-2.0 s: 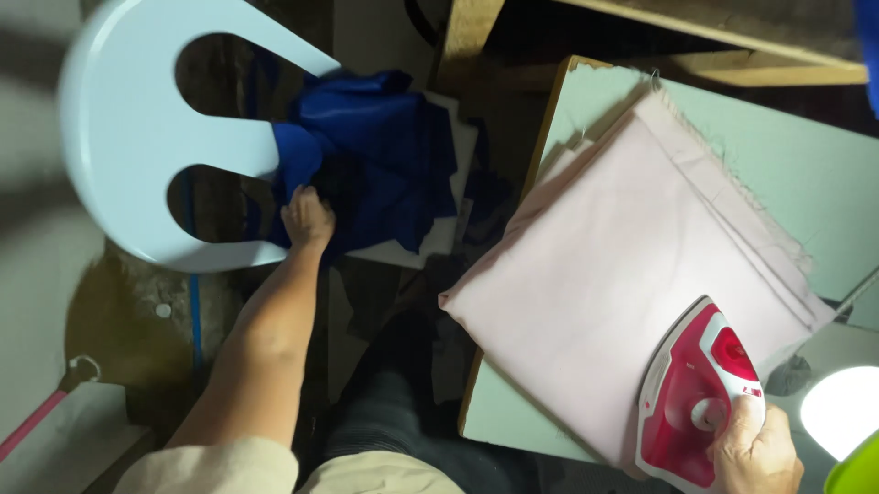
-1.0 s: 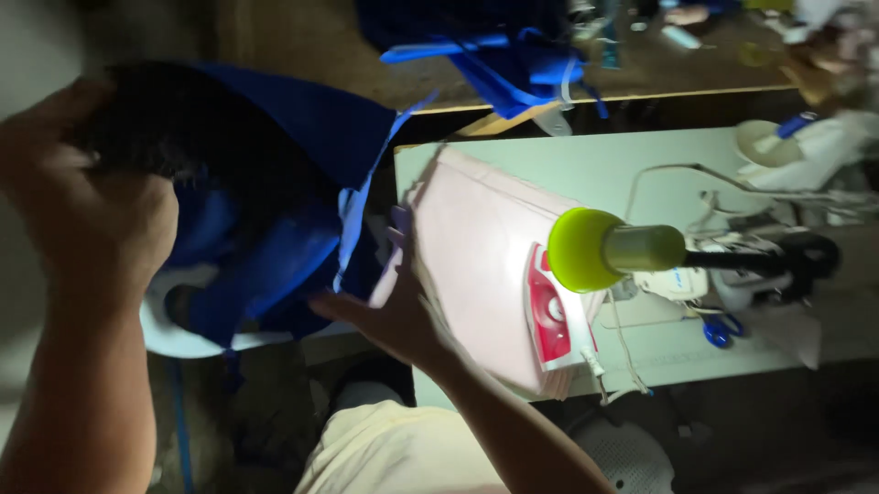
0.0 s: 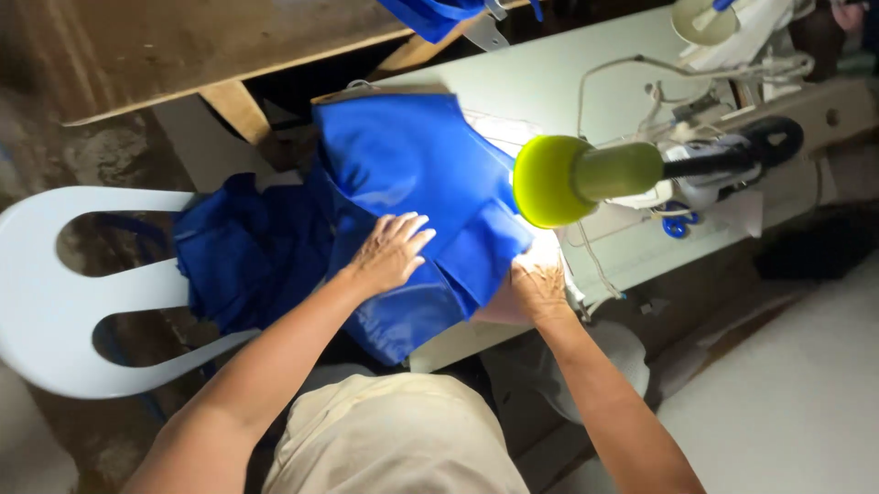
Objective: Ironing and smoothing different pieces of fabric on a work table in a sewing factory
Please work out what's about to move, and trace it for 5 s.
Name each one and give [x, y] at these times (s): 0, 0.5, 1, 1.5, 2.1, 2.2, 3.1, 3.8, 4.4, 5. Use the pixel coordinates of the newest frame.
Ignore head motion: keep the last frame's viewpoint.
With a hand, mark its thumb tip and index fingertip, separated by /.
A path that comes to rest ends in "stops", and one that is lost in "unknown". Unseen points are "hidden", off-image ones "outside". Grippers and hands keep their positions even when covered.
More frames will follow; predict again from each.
pink and white iron: [549, 282] [566, 307] [644, 297] [641, 266] [647, 263] stops
blue satin garment: [419, 213] [407, 212] [410, 205] [410, 205] [422, 208] [433, 208] [428, 210] [430, 212] [436, 207] [428, 207]
left hand: [421, 261]/[431, 237] [415, 275]/[430, 236] [411, 275]/[429, 235] [413, 273]/[430, 233] [428, 263]/[443, 220] [434, 262]/[450, 219] [435, 262]/[455, 241] [434, 261]/[449, 238] [432, 267]/[452, 235] [438, 257]/[464, 237]
right hand: [514, 248]/[517, 233] [568, 306]/[581, 290] [613, 316]/[636, 322] [603, 287]/[618, 283] [509, 253]/[511, 267] [531, 243]/[537, 254] [475, 231]/[480, 217] [503, 119]/[510, 125] [493, 206]/[496, 194] [490, 262]/[486, 258]

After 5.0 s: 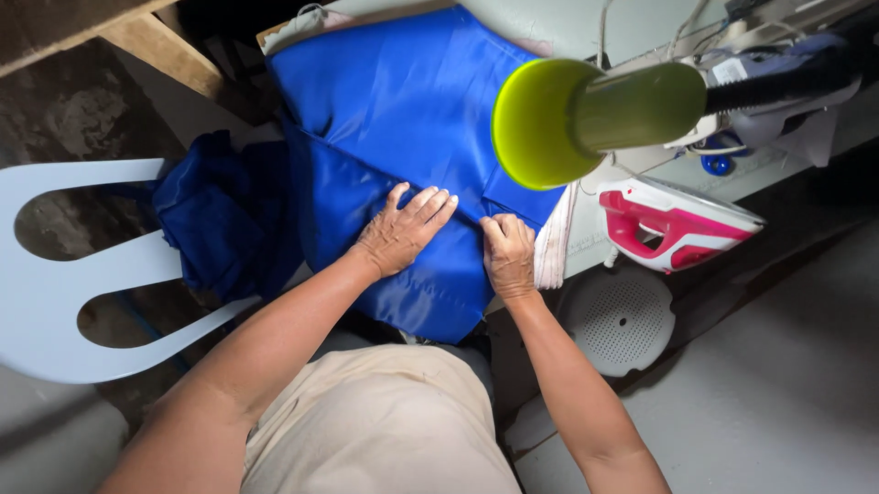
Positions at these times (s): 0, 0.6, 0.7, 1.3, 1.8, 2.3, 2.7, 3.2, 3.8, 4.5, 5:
left hand: [427, 225]/[454, 202] [432, 230]/[454, 214] [432, 231]/[455, 214] [431, 233]/[457, 218] [431, 235]/[453, 218] [440, 241]/[454, 218] [459, 274]/[458, 214] [461, 269]/[458, 211] [465, 283]/[466, 227] [467, 268]/[467, 210] [462, 270]/[466, 213]
right hand: [488, 227]/[483, 224] [465, 216]/[471, 213] [461, 215]/[466, 214] [466, 218]/[465, 223] [466, 210]/[471, 212] [463, 205]/[472, 207] [498, 64]/[517, 37] [517, 42]/[516, 48] [506, 115]/[506, 111] [481, 230]/[480, 212] [477, 234]/[475, 213]

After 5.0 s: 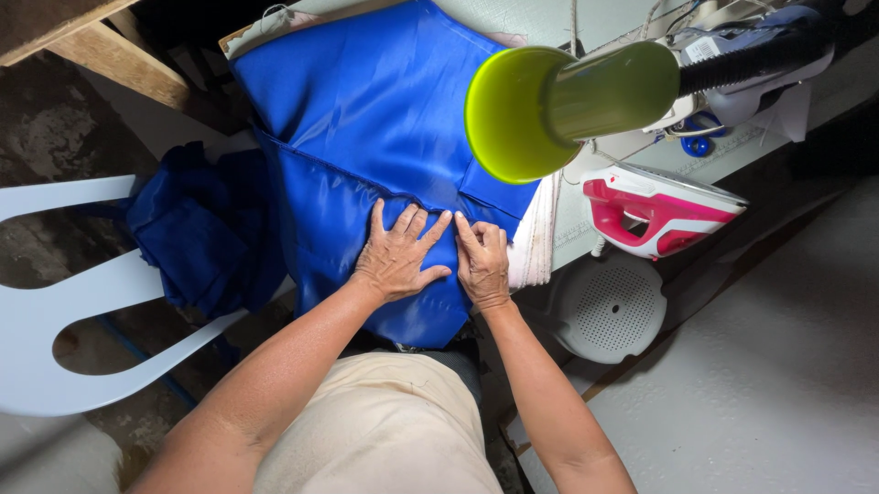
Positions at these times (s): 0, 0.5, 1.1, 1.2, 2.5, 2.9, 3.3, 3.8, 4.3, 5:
blue satin garment: [382, 165] [379, 168] [382, 167] [381, 164] [382, 161] [377, 165] [381, 163] [381, 162] [399, 161] [399, 161]
left hand: [449, 272]/[448, 215] [450, 269]/[446, 214] [459, 270]/[446, 219] [459, 269]/[447, 218] [473, 272]/[467, 222] [479, 282]/[479, 227] [473, 273]/[477, 231] [471, 280]/[477, 226] [452, 268]/[445, 213] [460, 277]/[455, 215]
right hand: [461, 235]/[457, 214] [457, 235]/[454, 216] [468, 245]/[464, 229] [466, 241]/[465, 227] [493, 245]/[490, 239] [499, 257]/[502, 241] [474, 257]/[472, 236] [473, 260]/[500, 237] [472, 264]/[500, 240] [473, 268]/[505, 238]

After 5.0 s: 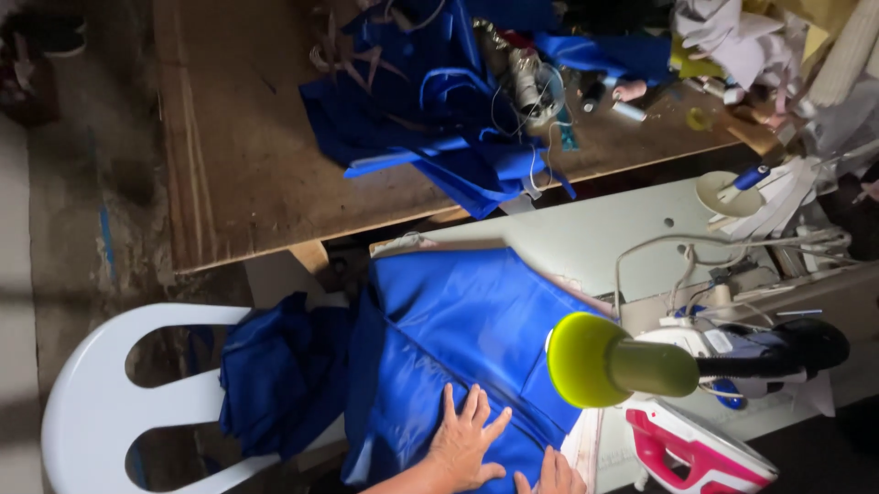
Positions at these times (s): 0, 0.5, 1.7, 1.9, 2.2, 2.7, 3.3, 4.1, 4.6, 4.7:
clear spray bottle with black trigger: hidden hidden outside [333, 32] [369, 152] [444, 401] [513, 459] outside outside outside
left hand: [505, 472]/[509, 408] [486, 457]/[505, 411] outside outside unknown
right hand: [514, 464]/[549, 441] [483, 457]/[509, 426] unknown

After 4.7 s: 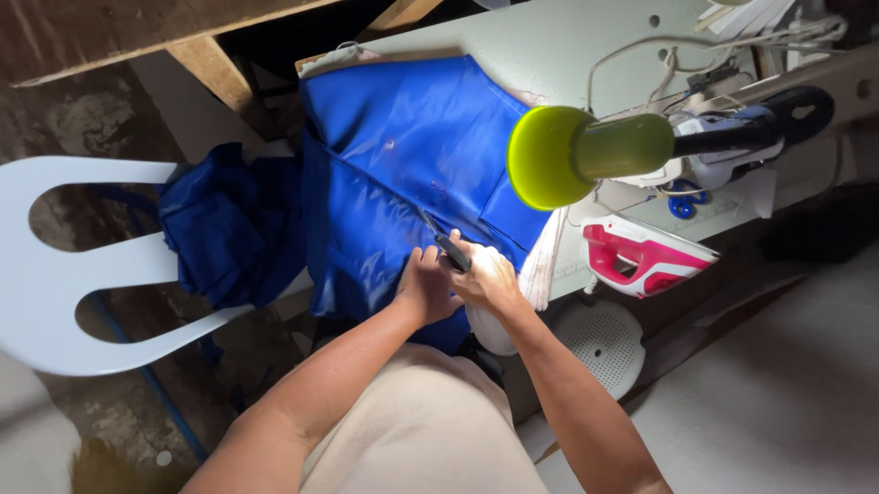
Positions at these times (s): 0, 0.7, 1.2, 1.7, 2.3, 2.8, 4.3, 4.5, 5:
pink and white iron: [644, 257] [644, 257] [644, 257] [644, 257] [644, 257] [644, 257] [644, 257] [639, 253] [612, 300]
clear spray bottle with black trigger: [485, 306] [516, 356] [483, 336] [525, 359] [526, 355] [737, 386] [751, 217] stops
left hand: [466, 301]/[452, 264] [476, 279]/[463, 252] [465, 259]/[463, 270] [465, 281]/[466, 245] [470, 291]/[468, 244] [470, 291]/[468, 245] [489, 297]/[480, 247] [492, 298]/[485, 247] [499, 315]/[500, 261]
right hand: [451, 263]/[450, 242] [488, 299]/[490, 293] [458, 281]/[457, 276] [501, 291]/[506, 314] [505, 295]/[508, 302] [808, 353]/[794, 343] [630, 283]/[654, 288] [606, 279]/[650, 283] [614, 301]/[629, 270]

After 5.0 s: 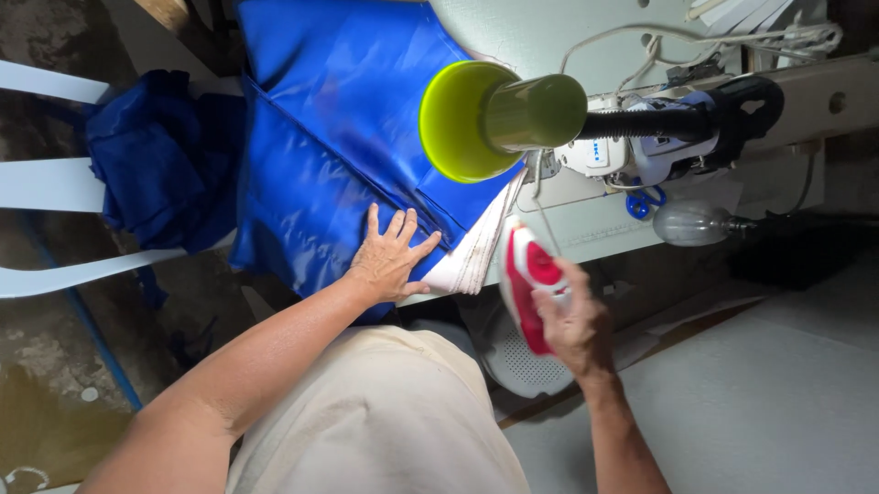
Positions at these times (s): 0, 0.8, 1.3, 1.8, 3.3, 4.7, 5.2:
pink and white iron: [536, 288] [481, 249] [492, 302] [480, 299] [449, 244] [440, 238] [429, 229]
left hand: [428, 289]/[437, 233] [424, 277]/[435, 223] [422, 283]/[435, 227] [425, 285]/[437, 228] [383, 232]/[377, 184] [374, 178]/[355, 166] [369, 170]/[353, 164]
right hand: [538, 289]/[559, 259] [497, 215]/[509, 204] [495, 271]/[504, 252] [471, 278]/[475, 257] [419, 230]/[425, 201] [411, 232]/[417, 203] [403, 220]/[411, 194]

